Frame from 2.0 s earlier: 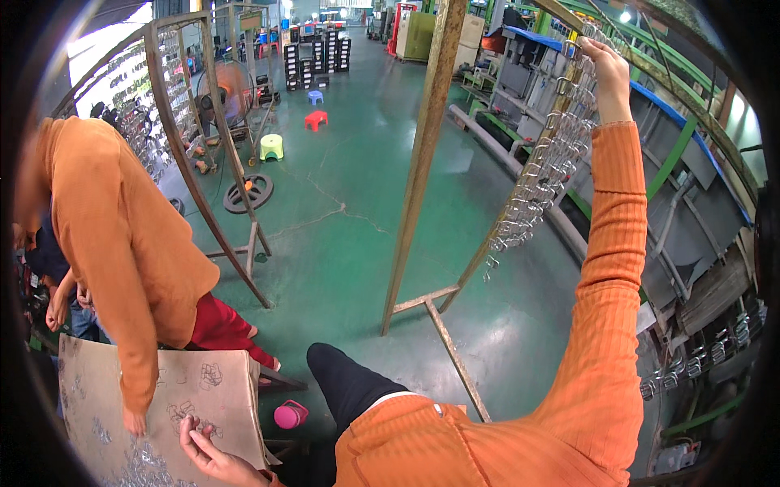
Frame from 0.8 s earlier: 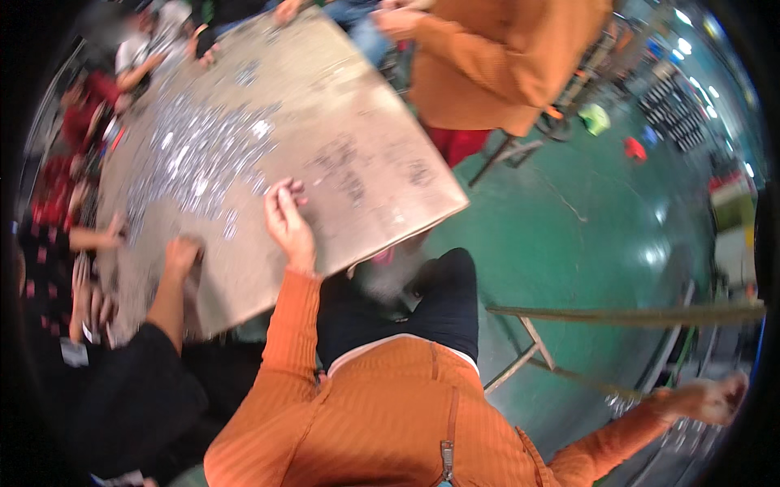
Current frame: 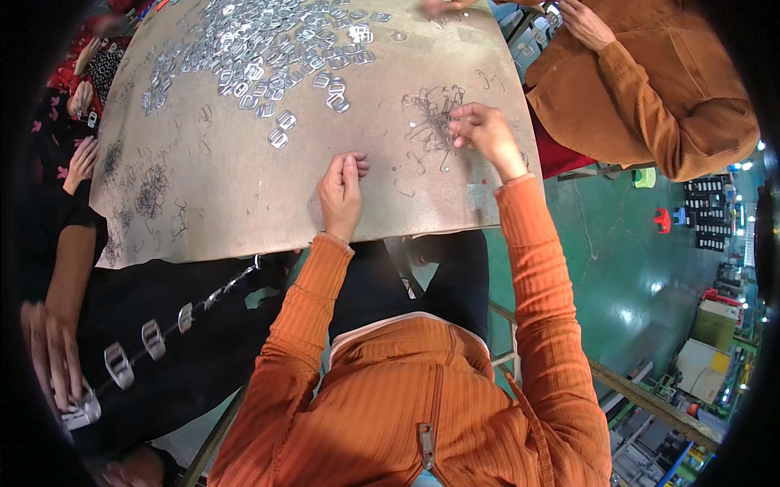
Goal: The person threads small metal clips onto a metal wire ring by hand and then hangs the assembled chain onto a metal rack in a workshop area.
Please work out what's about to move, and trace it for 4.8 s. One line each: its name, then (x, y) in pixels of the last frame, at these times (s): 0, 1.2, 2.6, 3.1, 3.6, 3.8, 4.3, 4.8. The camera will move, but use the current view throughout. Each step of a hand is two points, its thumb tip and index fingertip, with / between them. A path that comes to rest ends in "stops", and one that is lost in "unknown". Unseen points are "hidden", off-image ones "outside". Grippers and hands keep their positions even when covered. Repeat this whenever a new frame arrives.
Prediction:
left hand: (352, 156)/(364, 156) (269, 55)/(251, 44) (203, 145)/(195, 146) (154, 160)/(147, 153) (175, 165)/(167, 156) (144, 162)/(135, 157) (110, 164)/(104, 158) (151, 129)/(151, 112)
right hand: (455, 125)/(456, 120) (467, 168)/(467, 160) (466, 171)/(469, 169) stops

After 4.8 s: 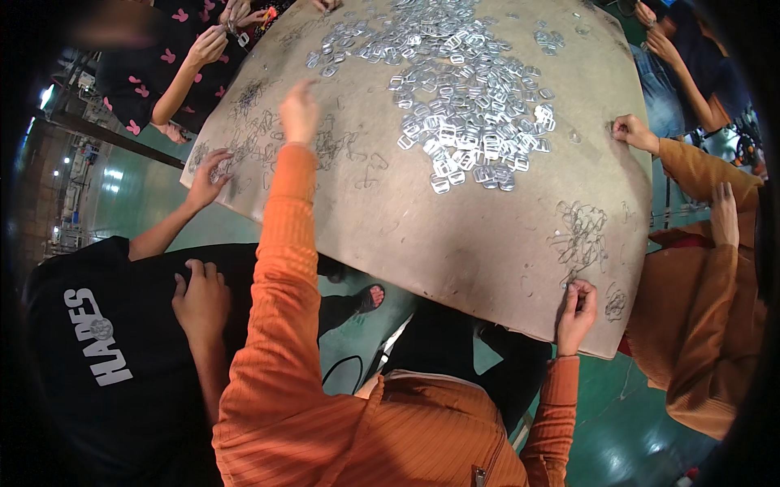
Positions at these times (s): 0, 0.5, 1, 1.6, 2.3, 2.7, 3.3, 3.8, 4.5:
short chain of metal clips and wire hooks: hidden hidden hidden hidden (499, 176) (529, 269) (536, 314) (534, 300) (557, 310)
left hand: (308, 96)/(314, 80) (406, 86)/(400, 71) (465, 190)/(478, 171) (518, 198)/(518, 168) (495, 189)/(509, 168) (524, 276)/(528, 261) (532, 318)/(540, 300) (534, 310)/(532, 302) (472, 209)/(470, 189)
right hand: (573, 286)/(574, 285) (572, 288)/(573, 286) (569, 286)/(572, 283) (578, 283)/(583, 275) (574, 280)/(576, 272) (563, 305)/(559, 300) (551, 318)/(549, 310) (550, 315)/(547, 307) (564, 309)/(563, 306)

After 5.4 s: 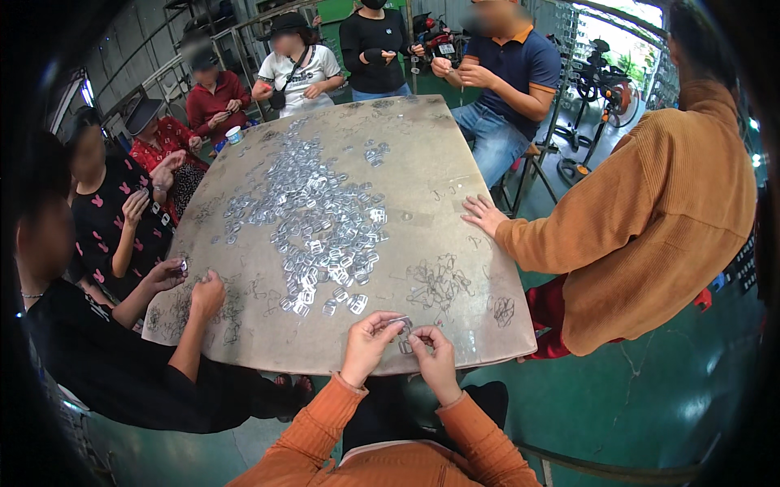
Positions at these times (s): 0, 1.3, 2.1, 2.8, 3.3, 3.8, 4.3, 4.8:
short chain of metal clips and wire hooks: (406, 341) (401, 332) (435, 374) (436, 382) (435, 385) (436, 384) (441, 406) (441, 412)
left hand: (400, 325)/(400, 317) (394, 328)/(393, 319) (436, 378)/(438, 371) (438, 385)/(439, 382) (438, 387)/(439, 383) (438, 389)/(440, 384) (445, 411)/(446, 408) (445, 417)/(446, 412)
right hand: (411, 338)/(412, 335) (404, 348)/(406, 329) (448, 323)/(447, 320) (447, 323)/(447, 321) (448, 325)/(447, 323) (452, 318)/(450, 315) (403, 290)/(404, 289) (397, 285)/(402, 284)

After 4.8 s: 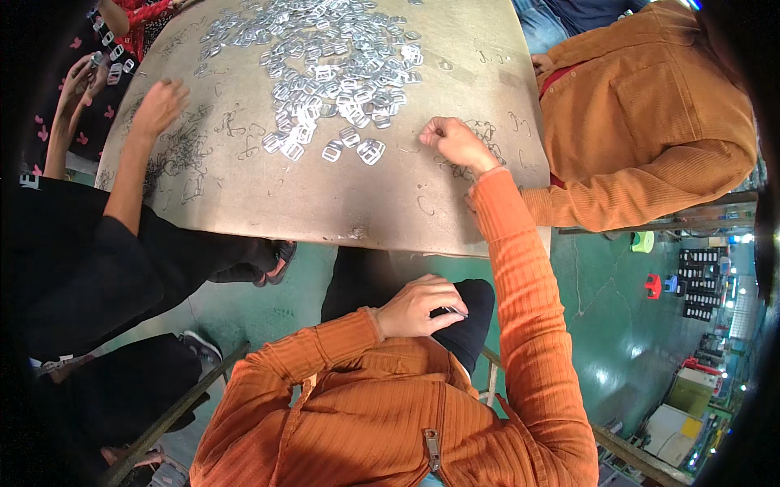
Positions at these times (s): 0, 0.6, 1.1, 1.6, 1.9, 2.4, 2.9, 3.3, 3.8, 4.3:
short chain of metal clips and wire hooks: (455, 312) (450, 312) (455, 310) (461, 282) (460, 272) (473, 272) (469, 276) (449, 266) (454, 258) (456, 268)
left hand: (458, 319)/(460, 313) (453, 318)/(455, 313) (456, 317)/(462, 309) (455, 284)/(466, 276) (458, 274)/(463, 263) (461, 273)/(464, 264) (358, 159)/(364, 144) (444, 231)/(445, 217) (450, 255)/(452, 245) (444, 274)/(446, 265)
right hand: (420, 141)/(425, 142) (405, 195)/(406, 191) (448, 163)/(451, 164) (482, 207)/(478, 207) (493, 240)/(492, 240) (486, 272)/(487, 270) (481, 275)/(483, 274) (462, 268)/(462, 267) (452, 266)/(453, 263) (474, 195)/(474, 194)

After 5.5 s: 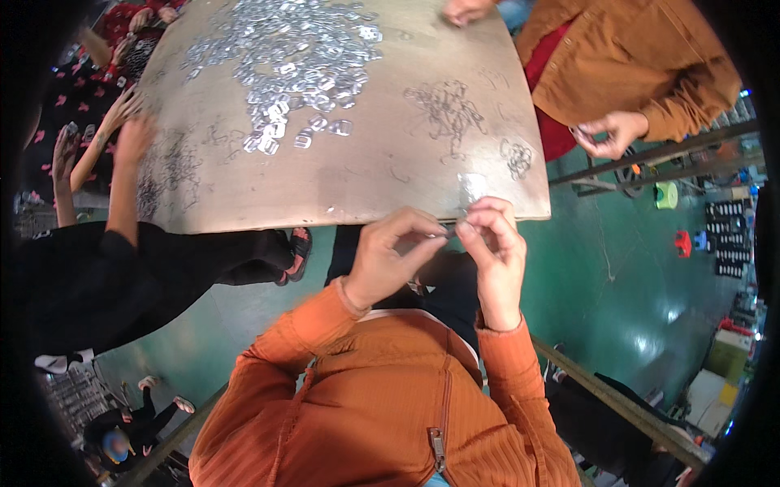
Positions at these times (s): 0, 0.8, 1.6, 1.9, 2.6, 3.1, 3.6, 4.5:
short chain of metal clips and wire hooks: (441, 234) (445, 241) (446, 227) (431, 238) (435, 251) (445, 242) stops
left hand: (437, 243)/(436, 233) (377, 158)/(375, 152) (442, 235)/(439, 224) (435, 248)/(433, 234) (439, 255)/(439, 245) (443, 250)/(443, 238) (441, 244)/(443, 228) (440, 225)/(442, 213)
right hand: (461, 229)/(465, 227) (460, 244)/(465, 243) (449, 239)/(456, 235) (462, 231)/(466, 222) (454, 152)/(459, 153) (484, 204)/(482, 203) (468, 241)/(471, 240) (455, 253)/(458, 248)

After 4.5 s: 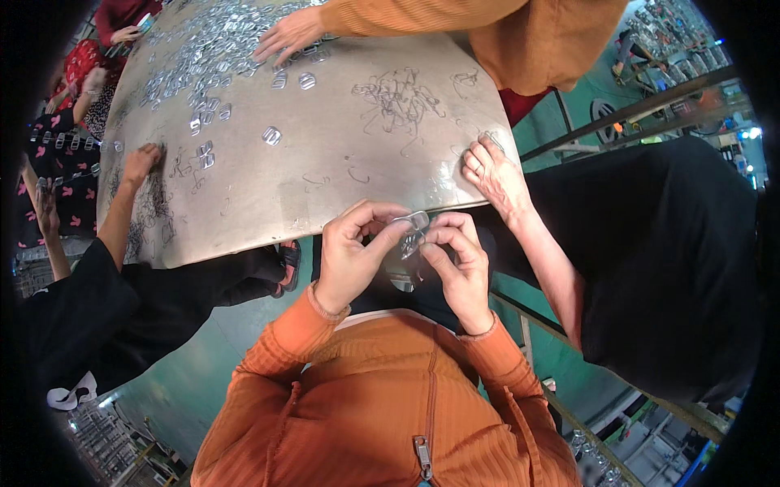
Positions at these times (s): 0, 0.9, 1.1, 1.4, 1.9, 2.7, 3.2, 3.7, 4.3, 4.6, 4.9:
short chain of metal clips and wire hooks: (412, 236) (402, 259) (403, 267) (411, 265) (414, 259) (412, 254) (413, 242) (407, 247) (417, 257) (405, 261) (424, 246)
silver metal clip: (272, 135) (272, 135) (272, 135) (272, 135) (272, 135) (272, 135) (272, 135) (272, 135) (280, 137) (393, 215) (418, 242)
left hand: (402, 225)/(402, 212) (396, 255)/(398, 243) (399, 262)/(402, 253) (407, 261)/(408, 253) (407, 260)/(408, 252) (413, 254)/(415, 244) (402, 251)/(399, 238) (328, 177)/(325, 165) (290, 143)/(280, 124) (395, 218)/(395, 196) (415, 246)/(417, 227)
right hand: (424, 250)/(425, 245) (397, 160)/(395, 147) (390, 127)/(389, 121) (391, 117)/(392, 112) (383, 136)/(386, 129) (408, 164)/(409, 166) (433, 239)/(434, 236) (443, 243)/(448, 246) (444, 256)/(440, 252) (436, 255)/(435, 250) (433, 247)/(442, 239)

